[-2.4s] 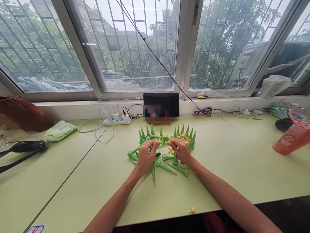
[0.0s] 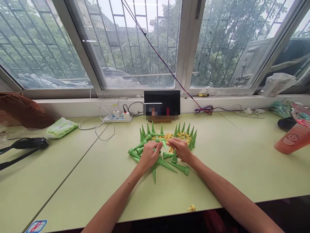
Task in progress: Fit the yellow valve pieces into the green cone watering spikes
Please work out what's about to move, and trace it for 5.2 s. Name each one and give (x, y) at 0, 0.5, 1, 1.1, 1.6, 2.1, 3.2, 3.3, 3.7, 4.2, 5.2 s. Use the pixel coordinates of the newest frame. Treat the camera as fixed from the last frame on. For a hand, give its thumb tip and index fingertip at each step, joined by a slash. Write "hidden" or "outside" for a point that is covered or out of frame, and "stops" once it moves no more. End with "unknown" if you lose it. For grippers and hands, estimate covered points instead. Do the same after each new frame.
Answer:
green cone watering spike: (163, 143) (165, 147) (163, 145) (164, 144) (163, 144) (163, 144) (159, 148) (159, 148) (158, 148) (157, 145) (156, 147)
left hand: (162, 143)/(161, 153) (164, 145)/(162, 149) (163, 147)/(164, 148) (164, 147)/(164, 147) (163, 147)/(165, 144) (163, 147)/(164, 145) (159, 142)/(159, 132) (159, 142)/(159, 132) (159, 141)/(158, 131) (158, 142)/(160, 133) (159, 143)/(160, 134)

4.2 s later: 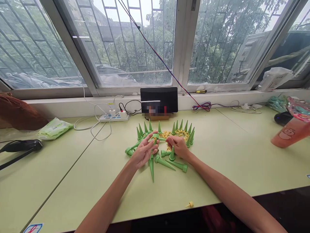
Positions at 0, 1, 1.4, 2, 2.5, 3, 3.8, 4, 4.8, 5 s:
green cone watering spike: (155, 144) (153, 146) (153, 152) (157, 145) (156, 144) (157, 146) (160, 152) stops
green cone watering spike: (164, 162) (164, 162) (164, 162) (164, 162) (164, 162) (163, 166) (162, 169) stops
left hand: (155, 141)/(157, 131) (156, 141)/(157, 132) (158, 141)/(158, 133) (163, 145)/(163, 139) (159, 143)/(160, 138) (157, 140)/(156, 138) (160, 145)/(161, 143) (159, 146)/(161, 144) (158, 144)/(159, 148) (158, 143)/(155, 151)

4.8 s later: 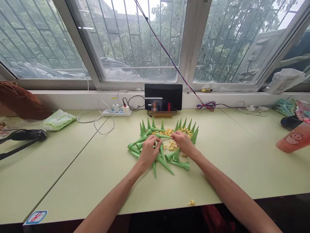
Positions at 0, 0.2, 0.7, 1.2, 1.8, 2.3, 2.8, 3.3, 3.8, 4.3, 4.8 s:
small yellow valve piece: hidden hidden hidden hidden hidden hidden hidden hidden (168, 133) (165, 140) (165, 140)
right hand: (173, 137)/(171, 140) (174, 136)/(174, 140) (174, 132)/(177, 138) (174, 140)/(174, 143) (178, 131)/(175, 134) (178, 136)/(174, 136) (170, 134)/(169, 136) (170, 134)/(169, 137) (170, 135)/(169, 136) (167, 141)/(166, 143) (168, 141)/(165, 142)

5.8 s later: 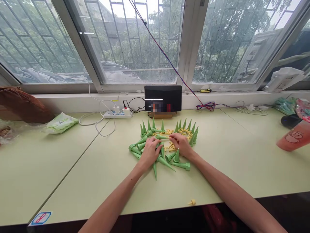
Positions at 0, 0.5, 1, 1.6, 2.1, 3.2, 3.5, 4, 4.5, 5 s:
green cone watering spike: (162, 151) (163, 150) (162, 147) (162, 146) (162, 145) (165, 145) stops
left hand: (162, 144)/(163, 144) (161, 144)/(161, 144) (158, 140)/(159, 141) (160, 140)/(162, 140) (160, 140)/(162, 139) (164, 140)/(166, 137) (163, 138)/(164, 135) (163, 140)/(164, 138) (166, 143)/(167, 143) (200, 209)/(191, 193)

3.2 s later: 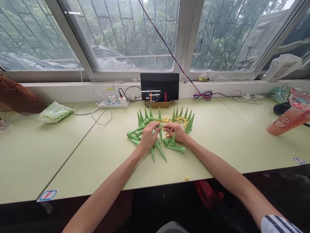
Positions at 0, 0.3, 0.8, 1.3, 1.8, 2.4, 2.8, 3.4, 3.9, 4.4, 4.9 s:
green cone watering spike: (161, 133) (161, 131) (162, 131) (162, 131) (160, 131) (161, 131) (161, 133) (162, 129) (161, 126) (160, 126) (158, 125)
left hand: (160, 127)/(162, 125) (159, 126)/(160, 123) (159, 127)/(160, 126) (161, 129)/(163, 129) (191, 184)/(184, 172) (186, 160)/(182, 160) (161, 128)/(163, 128) (161, 128)/(163, 126) (163, 129)/(161, 119) (161, 129)/(162, 122) (160, 128)/(160, 121)

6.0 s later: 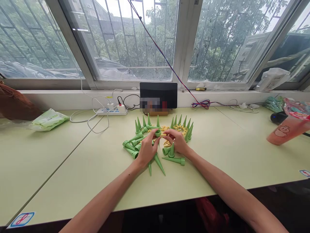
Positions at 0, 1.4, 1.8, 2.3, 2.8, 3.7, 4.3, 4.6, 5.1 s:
right hand: (164, 136)/(163, 135) (163, 136)/(163, 136) (163, 136)/(164, 139) (165, 134)/(168, 143) (163, 136)/(164, 137) (163, 137)/(164, 137) (164, 136)/(164, 140) (163, 137)/(163, 137) (164, 137)/(163, 138)

